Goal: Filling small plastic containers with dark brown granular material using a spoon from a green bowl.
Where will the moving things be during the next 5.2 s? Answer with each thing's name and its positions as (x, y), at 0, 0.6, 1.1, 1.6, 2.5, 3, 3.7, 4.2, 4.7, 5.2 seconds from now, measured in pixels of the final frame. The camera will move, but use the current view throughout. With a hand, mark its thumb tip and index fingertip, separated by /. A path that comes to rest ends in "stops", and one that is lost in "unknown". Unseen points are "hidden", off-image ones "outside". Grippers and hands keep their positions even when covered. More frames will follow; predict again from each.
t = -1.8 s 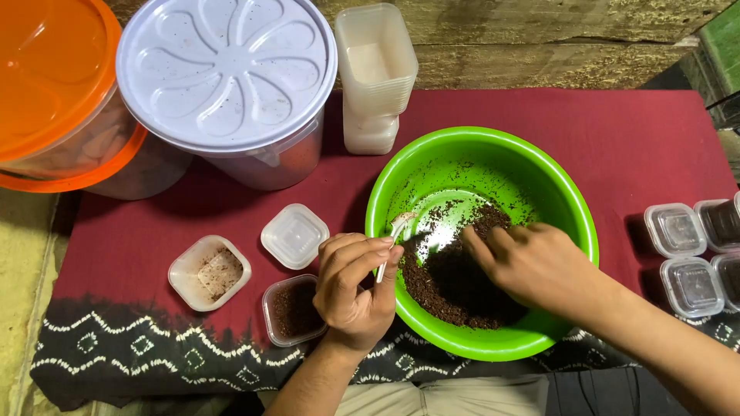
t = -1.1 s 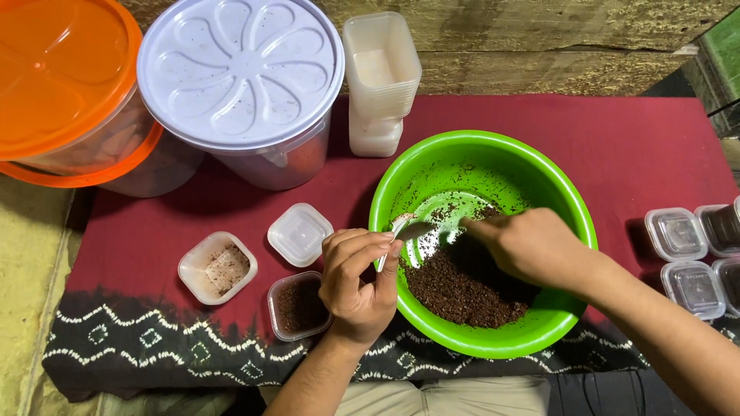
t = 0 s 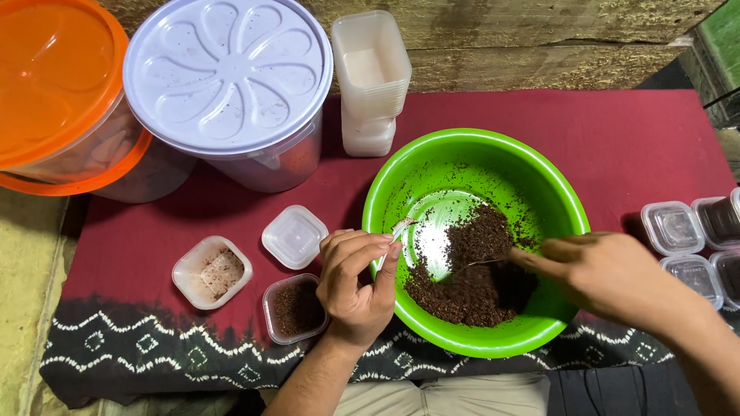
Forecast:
metal spoon: (499, 261) hidden hidden (514, 235) (538, 241) (553, 245) (506, 269) (506, 255) (512, 246) (556, 208)
small white plastic spoon: (390, 243) (396, 243) (399, 243) (399, 242) (398, 243) (445, 276) (433, 289) stops
small clear square container of brown granules: (295, 309) (295, 309) (295, 309) (295, 309) (295, 309) (295, 309) (295, 309) (295, 309) (299, 306) (377, 227)
left hand: (395, 245)/(386, 250) (401, 244)/(391, 250) (401, 245)/(393, 250) (401, 243)/(394, 248) (401, 243)/(393, 248) (457, 281)/(455, 276) (458, 320)/(434, 294) (346, 334)/(289, 317) (333, 312)/(265, 284) (411, 249)/(348, 179)
right hand: (574, 289)/(511, 250) (577, 274)/(568, 237) (601, 300)/(576, 255) (550, 269)/(549, 257) (608, 293)/(588, 265) (590, 272)/(591, 274) (525, 285)/(502, 252) (526, 260)/(515, 248) (540, 227)/(523, 240) (602, 177)/(576, 192)

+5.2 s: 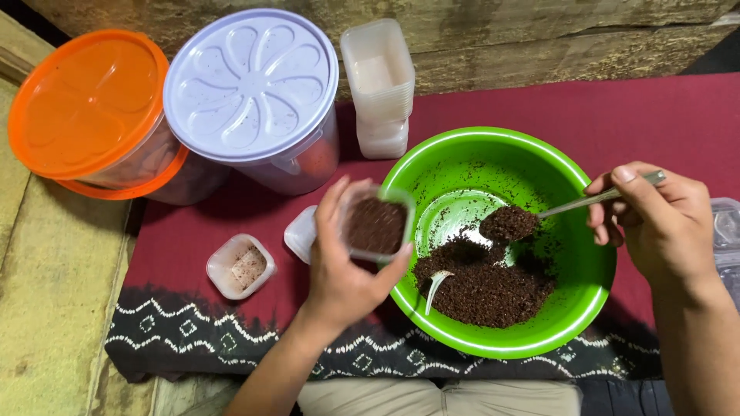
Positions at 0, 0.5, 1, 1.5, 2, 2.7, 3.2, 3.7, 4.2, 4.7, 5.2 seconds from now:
metal spoon: (569, 207) (589, 146) (534, 197) (565, 207) (564, 215) (539, 219) (553, 226) (567, 229) (555, 224) (613, 207) (554, 224)
small clear square container of brown granules: (376, 225) (470, 170) (480, 175) (485, 194) (482, 192) (479, 188) (483, 191) (489, 199) (486, 200) (461, 176) (463, 176)
left hand: (409, 247)/(345, 181) (497, 208)/(453, 106) (497, 218)/(466, 115) (497, 237)/(461, 134) (497, 233)/(458, 134) (498, 227)/(453, 131) (496, 231)/(461, 133) (492, 242)/(473, 140) (489, 241)/(474, 143) (467, 210)/(451, 140) (472, 212)/(451, 133)
right hand: (617, 173)/(591, 190) (659, 111)/(624, 128) (569, 248)/(556, 222) (630, 198)/(605, 205) (611, 229)/(600, 215) (571, 253)/(569, 228) (598, 254)/(589, 237) (627, 245)/(609, 238) (608, 236)/(591, 229) (679, 211)/(657, 217) (553, 219)/(570, 235)

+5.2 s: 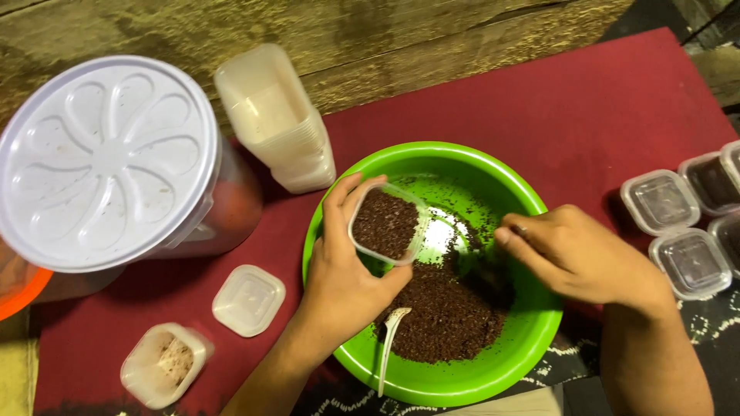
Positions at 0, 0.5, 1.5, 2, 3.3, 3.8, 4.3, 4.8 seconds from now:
metal spoon: (499, 245) (493, 261) (529, 211) (505, 214) (499, 250) (502, 253) (504, 261) (496, 263)
small clear square container of brown granules: (387, 224) (395, 227) (416, 249) (424, 253) (424, 254) (413, 243) (414, 243) (418, 247)
left hand: (407, 259)/(363, 179) (420, 263)/(367, 178) (443, 291)/(391, 182) (449, 297)/(397, 184) (446, 294)/(392, 184) (443, 284)/(371, 181) stops
right hand: (497, 242)/(518, 252) (494, 236)/(509, 270) (584, 173)/(552, 195) (563, 212)/(529, 213) (545, 233)/(523, 244) (558, 282)/(529, 260) (554, 298)/(531, 271) (532, 297)/(516, 268)

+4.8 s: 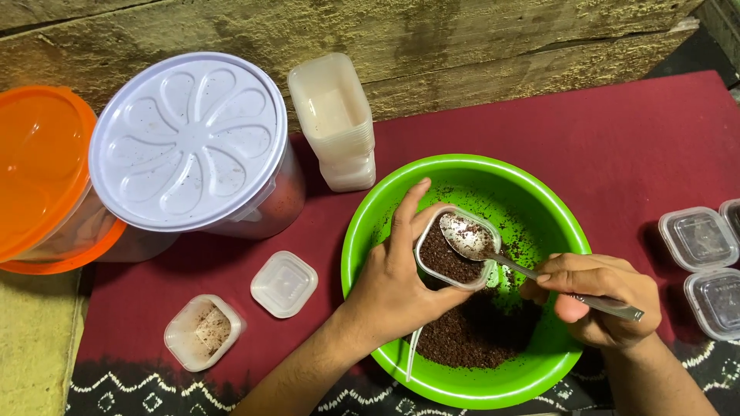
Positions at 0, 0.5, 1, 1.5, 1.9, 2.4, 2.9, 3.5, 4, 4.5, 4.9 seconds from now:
green plastic bowl: (466, 281) (466, 281) (466, 281) (466, 281) (474, 293) (515, 241) (528, 216) (517, 231) (506, 206) (501, 202) (501, 202)
metal spoon: (530, 273) (527, 279) (537, 286) (573, 213) (528, 205) (600, 159) (599, 150) (577, 172) (545, 177) (511, 199) (511, 199)
small clear square container of brown granules: (457, 248) (459, 256) (466, 271) (404, 274) (362, 286) (411, 198) (436, 174) (350, 243) (361, 351) stops
left hand: (477, 288)/(423, 182) (474, 300)/(423, 181) (473, 316)/(440, 194) (433, 313)/(360, 210) (397, 309)/(310, 245) (452, 222)/(363, 157) (465, 205)/(407, 124) (391, 268)/(303, 202) (388, 384)/(332, 302) (319, 332)/(284, 270) (305, 289)/(287, 243)
right hand: (563, 308)/(548, 281) (575, 309)/(547, 289) (597, 302)/(569, 292) (602, 197)/(592, 200) (553, 182)/(542, 197) (623, 146)/(608, 152) (612, 138)/(603, 146) (588, 152)/(589, 156) (601, 152)/(606, 150) unknown

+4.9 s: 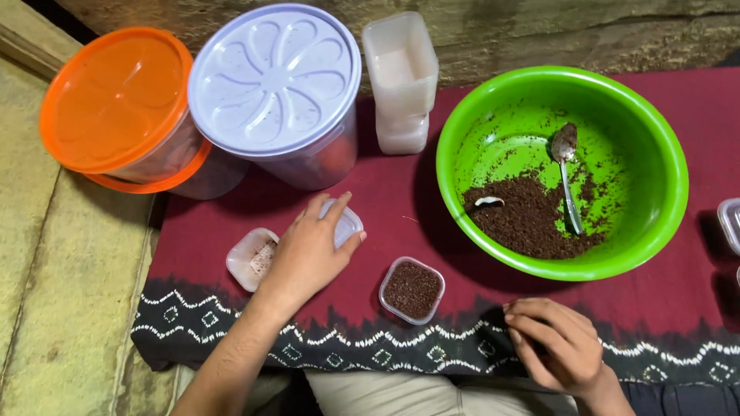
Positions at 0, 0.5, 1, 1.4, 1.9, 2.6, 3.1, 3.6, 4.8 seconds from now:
small clear square container of brown granules: (412, 290) (412, 290) (412, 290) (413, 291) (413, 289) (419, 281) (656, 319) outside outside
small clear square lid: (340, 224) (379, 237) (423, 281) (416, 288) (414, 286) (421, 279) (662, 317) outside outside
left hand: (360, 235)/(346, 193) (399, 258)/(382, 203) (409, 313)/(406, 254) (396, 313)/(403, 263) (388, 298)/(408, 268) (415, 288)/(431, 278) (663, 343)/(700, 312) outside outside
right hand: (513, 330)/(510, 322) (503, 326)/(497, 310) (440, 335)/(439, 288) (422, 330)/(423, 296) (419, 324)/(413, 294) (486, 316)/(469, 271) (686, 352)/(717, 335) outside outside

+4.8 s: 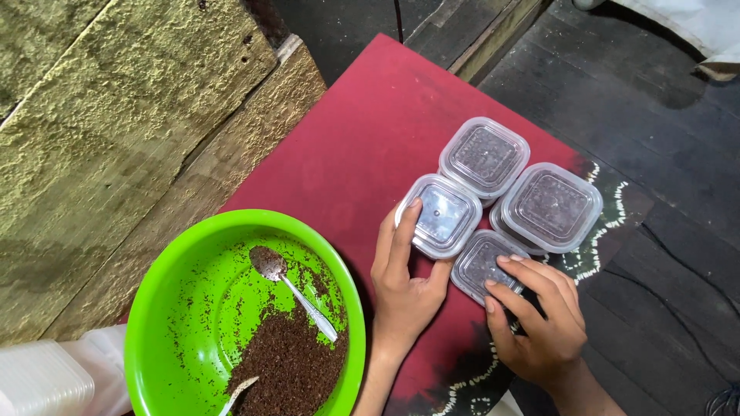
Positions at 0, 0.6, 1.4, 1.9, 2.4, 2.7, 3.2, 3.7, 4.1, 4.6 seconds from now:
left hand: (444, 241)/(417, 205) (462, 251)/(417, 208) unknown
right hand: (492, 294)/(486, 284) (493, 296)/(487, 288) (496, 334)/(488, 324) (492, 344)/(487, 338) outside outside outside outside outside outside

